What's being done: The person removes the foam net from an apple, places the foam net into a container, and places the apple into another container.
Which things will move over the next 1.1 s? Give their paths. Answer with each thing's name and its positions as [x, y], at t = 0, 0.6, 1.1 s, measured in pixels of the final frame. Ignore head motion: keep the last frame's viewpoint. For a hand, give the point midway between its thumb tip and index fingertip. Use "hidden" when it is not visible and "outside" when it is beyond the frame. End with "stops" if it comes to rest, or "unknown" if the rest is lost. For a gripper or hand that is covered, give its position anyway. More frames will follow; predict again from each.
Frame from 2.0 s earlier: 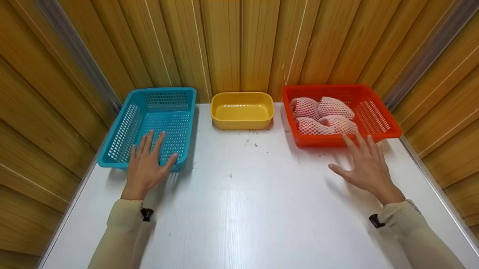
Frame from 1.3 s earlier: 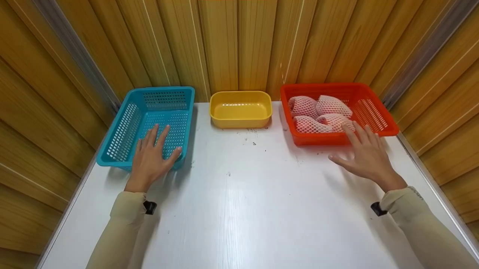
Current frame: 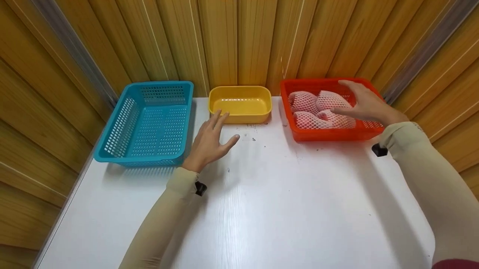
left hand: [237, 127] [263, 127] [284, 127]

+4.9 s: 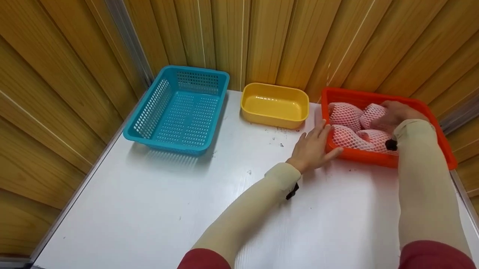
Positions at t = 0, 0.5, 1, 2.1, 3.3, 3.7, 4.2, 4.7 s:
red apple: [377, 117] [382, 114] [390, 113] [395, 110] [394, 110] [393, 111] [389, 112] [386, 113]
white foam net: [374, 116] [379, 114] [387, 112] [394, 109] [392, 110] [391, 111] [388, 111] [384, 113]
right hand: [378, 119] [384, 114] [392, 111] [397, 109] [394, 110] [393, 112] [390, 114] [386, 114]

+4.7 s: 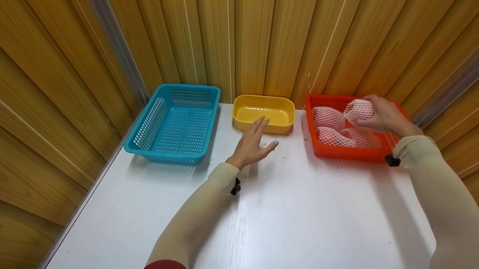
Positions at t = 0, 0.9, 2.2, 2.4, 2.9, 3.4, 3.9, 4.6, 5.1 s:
red apple: [361, 112] [354, 115] [331, 116] [327, 116] [316, 115] [300, 115] [287, 121] [278, 125] [268, 130]
white foam net: [359, 112] [352, 115] [329, 116] [325, 116] [314, 115] [299, 115] [286, 121] [277, 125] [266, 130]
right hand: [362, 114] [353, 117] [331, 118] [327, 118] [316, 118] [301, 119] [288, 123] [279, 127] [270, 133]

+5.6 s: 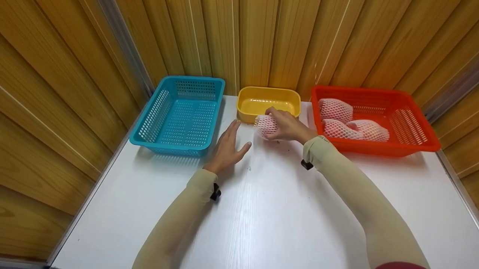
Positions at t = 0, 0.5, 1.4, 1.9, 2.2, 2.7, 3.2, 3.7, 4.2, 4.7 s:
red apple: [267, 126] [264, 128] [259, 131] [257, 131] [256, 132] [257, 131] [257, 131] stops
white foam net: [266, 126] [263, 128] [257, 131] [256, 131] [256, 132] [256, 131] [257, 131] [260, 132] [261, 132] [264, 134]
right hand: [269, 129] [266, 131] [260, 133] [258, 134] [258, 134] [257, 132] [262, 132] [268, 132] [276, 132] [281, 134]

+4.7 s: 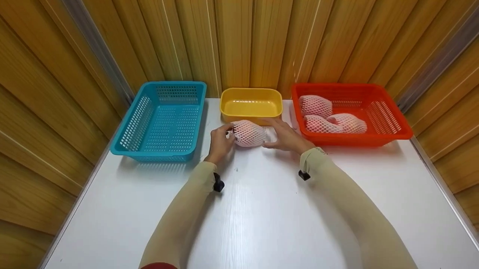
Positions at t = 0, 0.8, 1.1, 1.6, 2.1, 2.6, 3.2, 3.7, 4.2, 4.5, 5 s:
red apple: [245, 134] [246, 132] [246, 132] [242, 132] [238, 134] [231, 136] stops
white foam net: [249, 134] [252, 134] [252, 134] [250, 134] [247, 135] [242, 136] [241, 137] [242, 132] [249, 120] [250, 115] [248, 108]
left hand: [240, 131] [251, 134] [249, 133] [245, 134] [241, 136] [237, 138] stops
right hand: [265, 133] [269, 136] [270, 136] [263, 135] [255, 134] [249, 136] [249, 136] [252, 129] [256, 118] [257, 112] [255, 109]

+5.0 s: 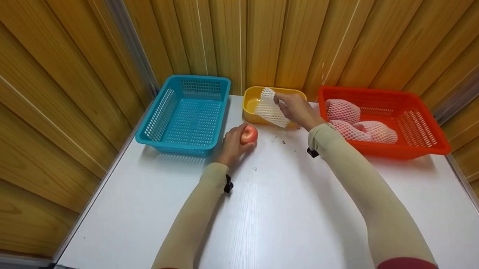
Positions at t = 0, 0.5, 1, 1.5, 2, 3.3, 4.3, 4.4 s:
white foam net: [272, 108] [266, 97] [265, 91] [261, 95] [256, 99] [259, 102] [265, 103] [265, 103]
right hand: [279, 109] [274, 101] [273, 93] [268, 97] [262, 103] [266, 107] [271, 109] [271, 110]

